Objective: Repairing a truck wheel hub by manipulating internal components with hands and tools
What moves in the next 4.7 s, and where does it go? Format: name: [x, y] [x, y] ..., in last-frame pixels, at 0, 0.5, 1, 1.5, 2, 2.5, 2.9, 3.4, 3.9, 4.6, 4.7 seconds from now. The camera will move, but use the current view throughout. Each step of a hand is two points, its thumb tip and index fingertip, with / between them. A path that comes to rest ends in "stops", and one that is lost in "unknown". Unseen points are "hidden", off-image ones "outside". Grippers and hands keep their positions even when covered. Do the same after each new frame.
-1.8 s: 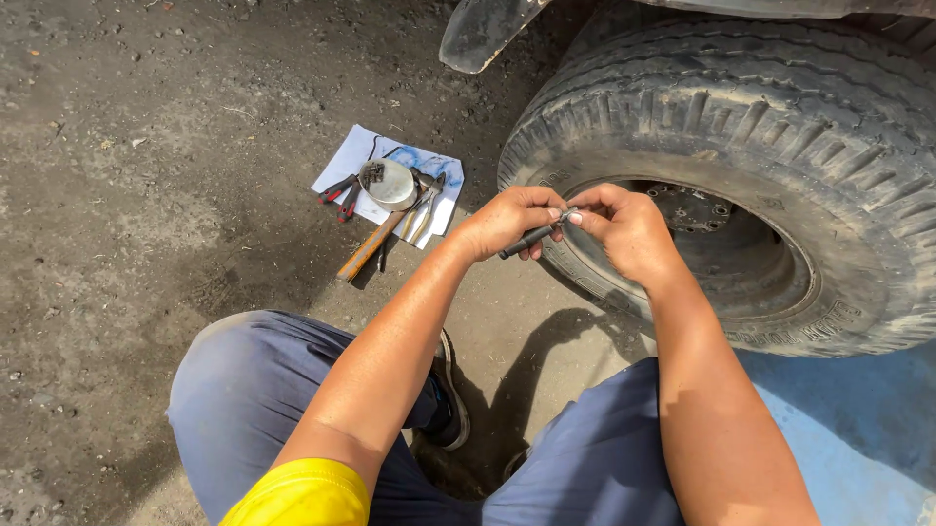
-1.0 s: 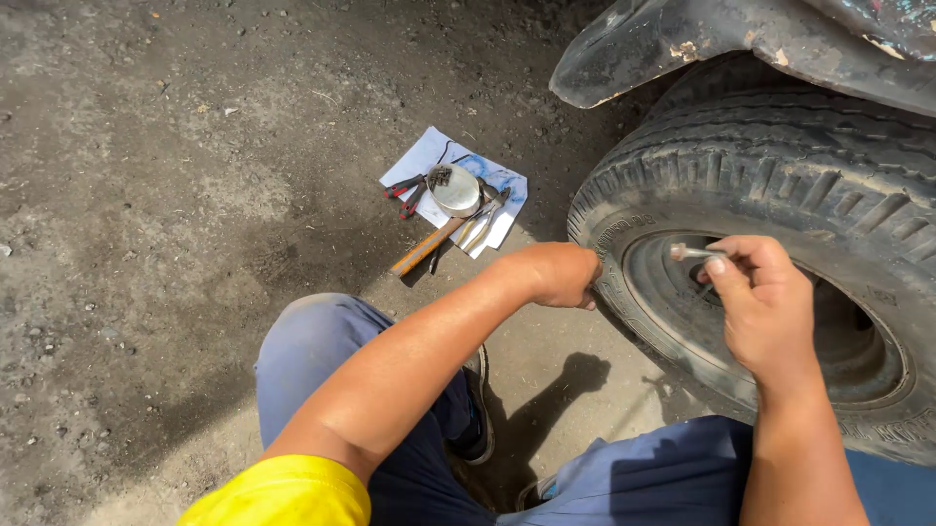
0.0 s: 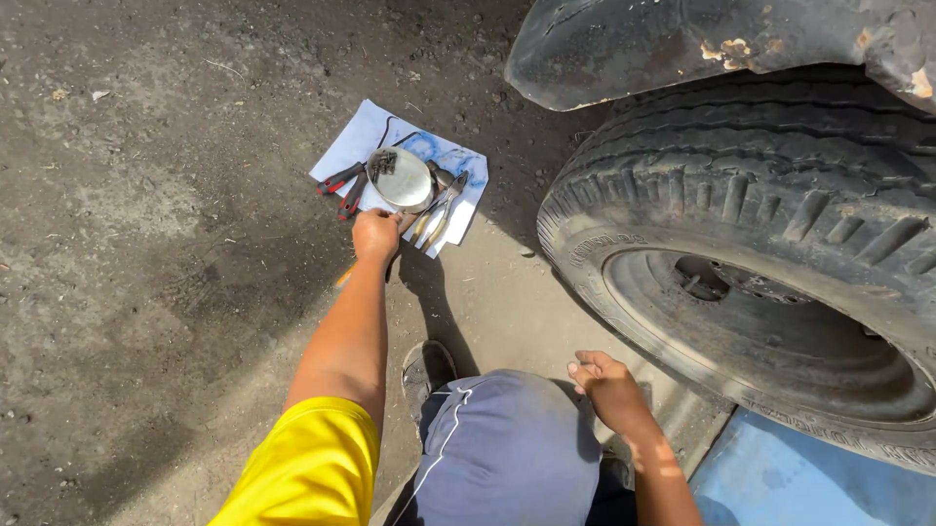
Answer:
dark metal socket tool: [531, 329] [523, 314] [732, 290] [721, 253] [733, 245] [738, 253] [734, 249] [735, 251] [749, 262] [735, 256] [739, 252]
left hand: [406, 217]/[396, 219] [541, 278]/[537, 280] [823, 495]/[771, 415] [693, 399]/[650, 360] [671, 381]/[640, 343] [680, 385]/[648, 346] [683, 385]/[656, 343] [679, 381]/[648, 344] [691, 389]/[658, 348] stops
right hand: [570, 368]/[576, 359] [537, 323]/[550, 304] [744, 285]/[724, 285] [731, 238]/[726, 248] [726, 243]/[723, 250] [727, 248]/[730, 251] [725, 258]/[723, 259] [742, 247]/[733, 248] [760, 257]/[743, 248] [723, 254]/[720, 249] [724, 253]/[733, 258]

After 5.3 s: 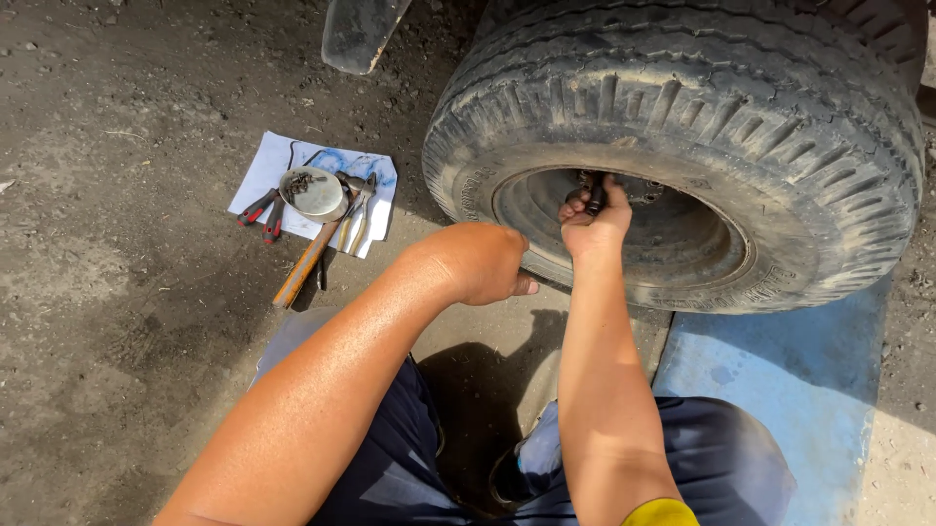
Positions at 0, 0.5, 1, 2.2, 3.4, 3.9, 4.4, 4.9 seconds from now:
left hand: [534, 283]/[510, 266] [531, 277]/[512, 254] [529, 279]/[511, 256] [547, 285]/[528, 262] stops

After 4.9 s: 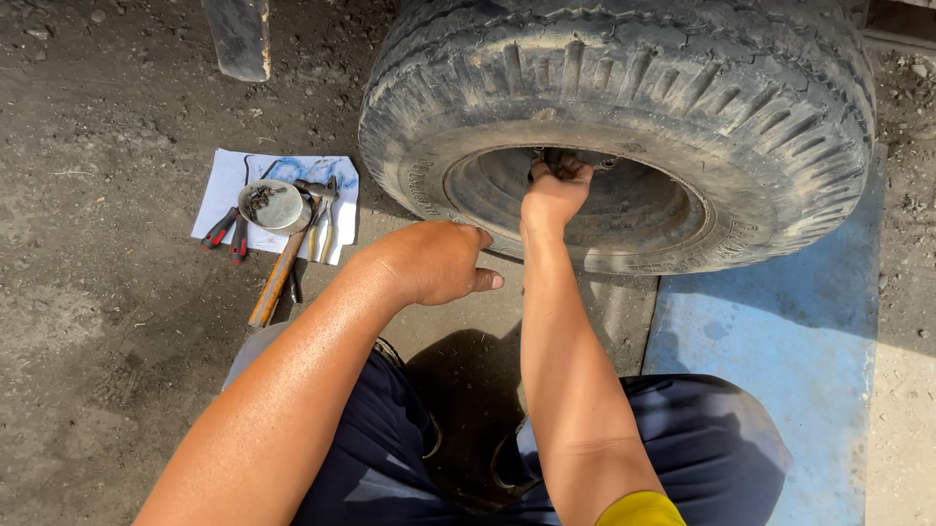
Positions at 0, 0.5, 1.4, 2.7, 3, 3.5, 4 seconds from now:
dark metal socket tool: [560, 164] [558, 167] [540, 181] [431, 266] [433, 323] [385, 318] [341, 313]
steel hub bolt: hidden hidden hidden [100, 118] [129, 292] hidden hidden
left hand: [495, 281]/[479, 260] [493, 279]/[479, 259] [496, 273]/[485, 250] [138, 140]/[129, 164] [149, 281]/[140, 294] [244, 226]/[237, 222] [347, 304]/[349, 306]
right hand: [548, 161]/[560, 165] [544, 162]/[558, 166] [547, 159]/[537, 171] [424, 276]/[437, 262] [431, 330]/[436, 320] [482, 353]/[477, 346] [369, 339]/[373, 319]

